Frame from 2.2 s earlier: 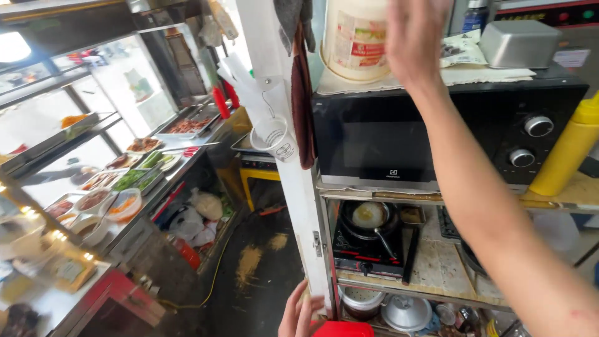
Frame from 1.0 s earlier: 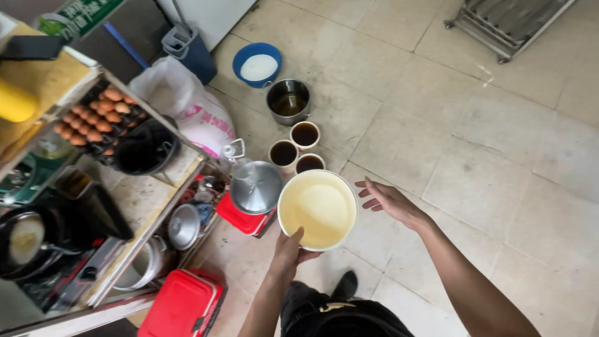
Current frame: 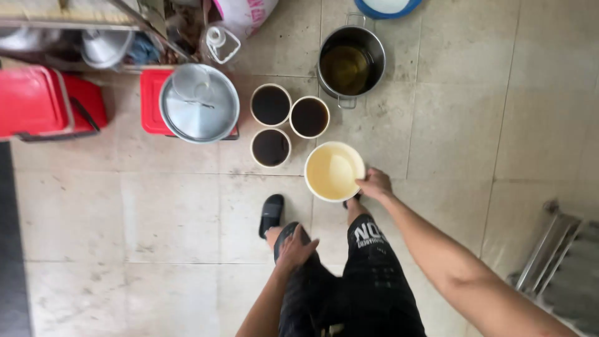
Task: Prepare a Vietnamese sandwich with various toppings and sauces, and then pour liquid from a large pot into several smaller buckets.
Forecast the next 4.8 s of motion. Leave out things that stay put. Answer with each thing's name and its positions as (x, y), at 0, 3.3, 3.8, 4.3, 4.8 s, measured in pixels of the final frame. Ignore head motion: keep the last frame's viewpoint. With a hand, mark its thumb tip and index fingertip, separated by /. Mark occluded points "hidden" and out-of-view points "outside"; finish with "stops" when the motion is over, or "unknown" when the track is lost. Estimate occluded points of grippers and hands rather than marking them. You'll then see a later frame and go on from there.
cream plastic bucket: (334, 171) (308, 164) stops
large steel pot: (351, 64) (351, 64) (351, 64) (347, 61) (365, 72)
right hand: (359, 186)/(367, 187) (326, 126)/(331, 124) (347, 104)/(342, 100) (357, 16)/(360, 8) (377, 17)/(376, 21)

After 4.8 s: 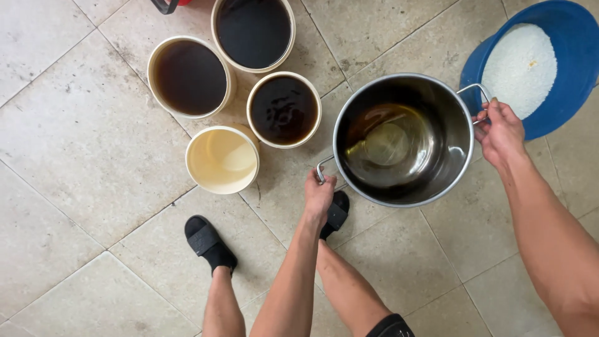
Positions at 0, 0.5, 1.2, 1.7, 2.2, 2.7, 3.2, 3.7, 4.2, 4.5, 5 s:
large steel pot: (403, 140) (344, 228) (262, 231) (255, 222) (257, 211) (245, 199) (239, 185) (238, 184) (242, 192) stops
left hand: (331, 180)/(325, 169) (241, 246)/(257, 249) (186, 243)/(201, 253) (183, 231)/(194, 241) (184, 223)/(189, 234) (162, 215)/(181, 226) (135, 205)/(168, 221) (136, 204)/(167, 221) (141, 209)/(173, 225) stops
right hand: (494, 101)/(486, 104) (451, 180)/(440, 177) (329, 166)/(324, 166) (313, 144)/(312, 154) (312, 120)/(309, 127) (285, 100)/(284, 106) (281, 86)/(282, 93) (280, 84)/(283, 91) (286, 92)/(290, 96) (290, 93)/(294, 95) (283, 95)/(287, 98)

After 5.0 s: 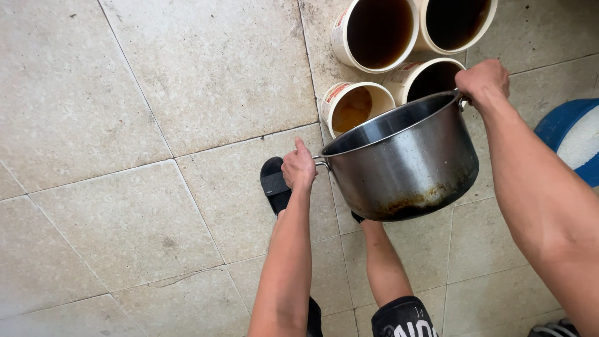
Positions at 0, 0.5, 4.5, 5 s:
right hand: (472, 84)/(468, 88) (468, 47)/(460, 72) unknown

